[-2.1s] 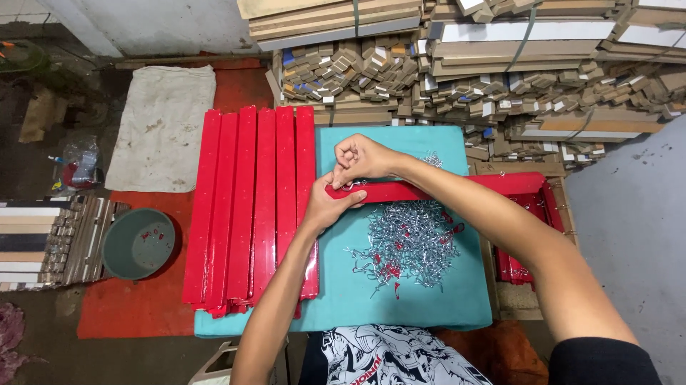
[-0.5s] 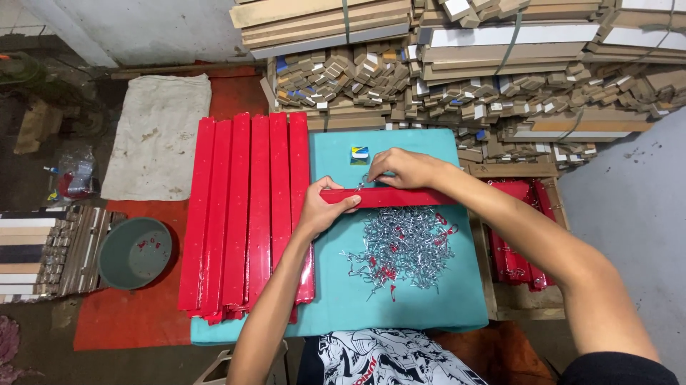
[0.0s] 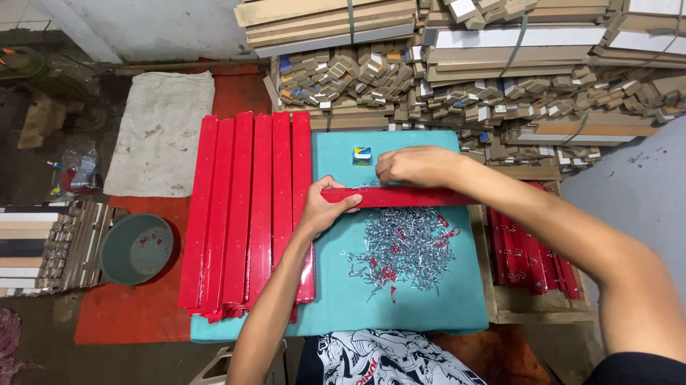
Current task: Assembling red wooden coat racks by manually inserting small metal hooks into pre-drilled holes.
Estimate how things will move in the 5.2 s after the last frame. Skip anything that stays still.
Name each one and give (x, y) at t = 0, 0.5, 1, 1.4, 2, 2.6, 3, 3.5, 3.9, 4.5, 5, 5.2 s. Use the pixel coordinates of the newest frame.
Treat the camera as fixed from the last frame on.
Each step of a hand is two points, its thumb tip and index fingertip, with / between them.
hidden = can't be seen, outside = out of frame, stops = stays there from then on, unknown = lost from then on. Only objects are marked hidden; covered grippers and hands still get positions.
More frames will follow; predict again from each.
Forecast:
metal wire hook: (370, 183) (362, 185) (353, 187) (346, 189) (350, 185) (362, 185) (370, 182) (358, 186) (356, 186) (352, 187) stops
right hand: (395, 181)/(388, 188) (348, 195)/(346, 198) (333, 196)/(328, 189) (345, 192)/(340, 186) (342, 190)/(332, 182) (357, 185)/(349, 183) (379, 187)/(372, 178) (363, 196)/(360, 192) (343, 201)/(330, 190) (331, 202)/(332, 190) (341, 199)/(335, 190) (340, 194)/(335, 185)

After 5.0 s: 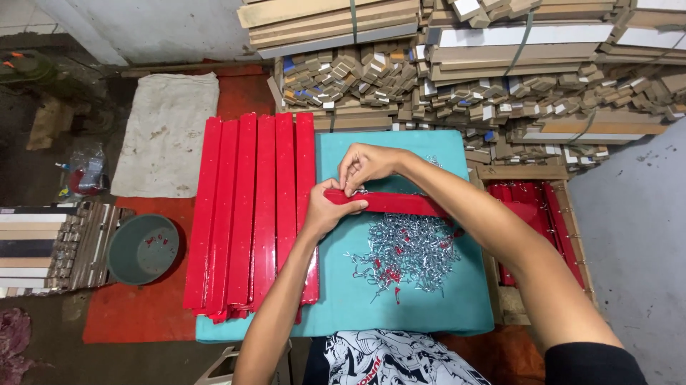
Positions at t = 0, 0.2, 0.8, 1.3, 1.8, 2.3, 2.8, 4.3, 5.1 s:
red wooden slat: (430, 205) (431, 202) (431, 207) (430, 205) (427, 195) (427, 195) (428, 199) (401, 173) (372, 184)
small metal screw eye: (361, 189) (361, 189) (361, 189) (364, 189) (362, 183) (362, 183) (366, 185) (321, 176) (299, 193)
metal wire hook: (353, 187) (351, 187) (349, 186) (366, 184) (372, 179) (373, 179) (375, 181) hidden hidden
left hand: (364, 202)/(341, 194) (360, 201)/(339, 193) (363, 204)/(340, 194) (363, 201)/(342, 192) (361, 195)/(341, 187) (361, 192)/(341, 186) (363, 197)/(342, 190) (321, 183)/(297, 181) (300, 198)/(279, 199)
right hand: (344, 199)/(338, 191) (343, 195)/(337, 185) (338, 190)/(337, 182) (360, 182)/(372, 181) (373, 177)/(387, 176) (373, 177)/(392, 179) (380, 180)/(392, 181) (457, 176)/(459, 174) (447, 212)/(444, 200)

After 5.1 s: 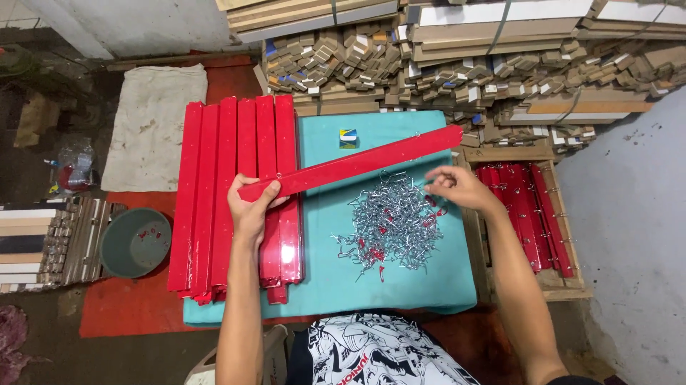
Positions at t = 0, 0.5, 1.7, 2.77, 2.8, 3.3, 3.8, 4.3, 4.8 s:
red wooden slat: (352, 165) (350, 165) (335, 179) (321, 181) stops
small metal screw eye: (279, 175) (277, 165) (264, 179) (256, 177) stops
metal wire hook: hidden hidden hidden (432, 199) (432, 198) (428, 201) (429, 196) (440, 200) (427, 170)
left hand: (279, 181)/(259, 182) (278, 176)/(249, 165) (363, 187)/(374, 168) (353, 188)/(361, 171) stops
right hand: (428, 192)/(426, 181) (453, 153)/(443, 154) (435, 176)/(420, 175) (438, 201)/(435, 199) (437, 201)/(433, 198) (421, 210)/(431, 206) (421, 203)/(426, 200) (435, 206)/(443, 198) (422, 178)/(433, 172)

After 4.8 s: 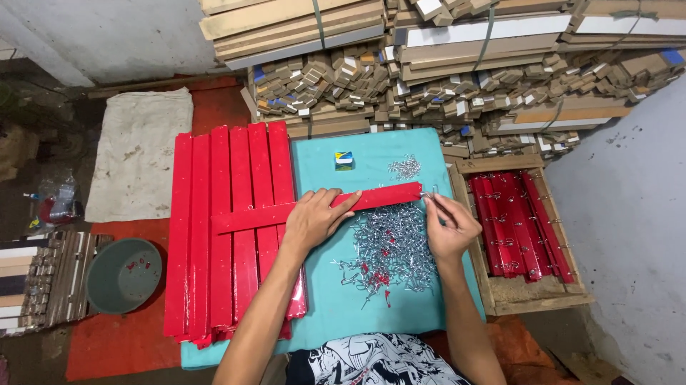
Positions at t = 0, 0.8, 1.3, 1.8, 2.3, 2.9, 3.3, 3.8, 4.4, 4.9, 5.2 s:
red wooden slat: (318, 207) (321, 208) (320, 208) (323, 208) (352, 199) stops
small metal screw eye: (250, 207) (252, 206) (252, 207) (253, 206) (284, 199) stops
metal wire hook: (429, 192) (415, 192) (415, 193) (420, 195) (449, 187) (446, 185) stops
right hand: (424, 200)/(435, 195) (411, 198)/(415, 200) (411, 202)/(418, 198) (425, 193)/(426, 180) (455, 188)/(457, 173) (422, 216)/(421, 208) (424, 213)/(420, 210) (425, 212)/(420, 207) (421, 207)/(417, 203) (426, 214)/(426, 211) (427, 234)/(422, 227)

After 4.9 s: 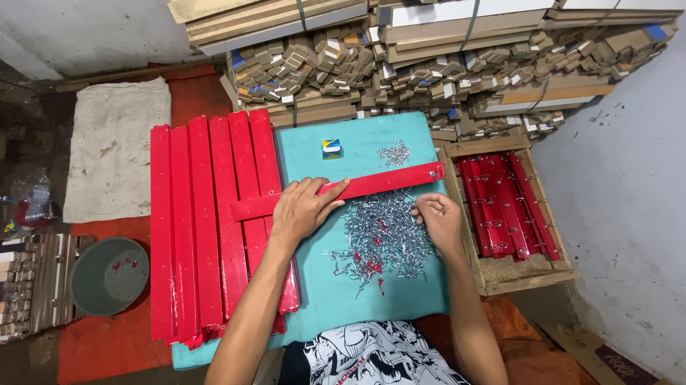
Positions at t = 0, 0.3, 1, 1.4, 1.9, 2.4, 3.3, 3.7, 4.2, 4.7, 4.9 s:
metal wire hook: hidden hidden hidden hidden hidden (412, 215) (422, 215) (411, 201) (407, 184) stops
right hand: (417, 201)/(417, 198) (419, 222)/(413, 215) (408, 213)/(409, 210) (405, 213)/(404, 211) (413, 212)/(410, 209) (414, 215)/(411, 214) (428, 216)/(423, 218) (418, 209)/(417, 206) (396, 190)/(401, 185) stops

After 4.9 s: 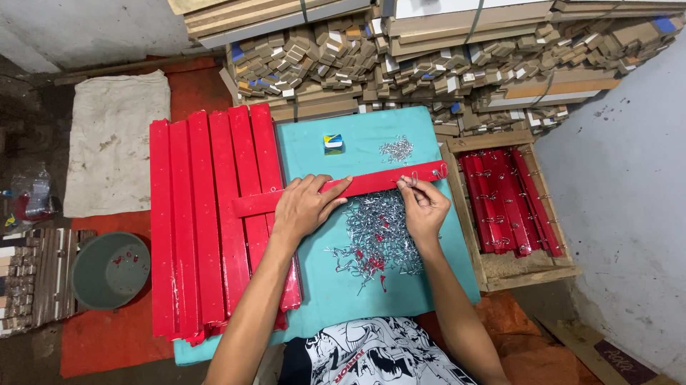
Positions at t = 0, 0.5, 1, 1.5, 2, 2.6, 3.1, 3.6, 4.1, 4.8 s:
red wooden slat: (342, 187) (341, 188) (342, 189) (343, 189) (345, 188) (376, 182) (376, 181) (378, 179) (376, 181) (373, 178)
metal wire hook: (438, 171) (438, 171) (438, 174) (441, 172) (442, 171) (478, 163) (477, 160) (479, 158) (477, 161) (473, 155)
metal wire hook: (411, 179) (407, 179) (395, 183) (396, 182) (397, 181) (430, 174) (432, 170) (433, 170) (434, 172) (429, 166)
right hand: (398, 184)/(403, 180) (394, 182)/(399, 183) (391, 184)/(393, 180) (406, 193)/(413, 190) (412, 187)/(430, 184) (449, 174)/(446, 179) (452, 174)/(469, 173) (424, 170)/(432, 166) (424, 172)/(431, 169) (413, 211)/(409, 209)

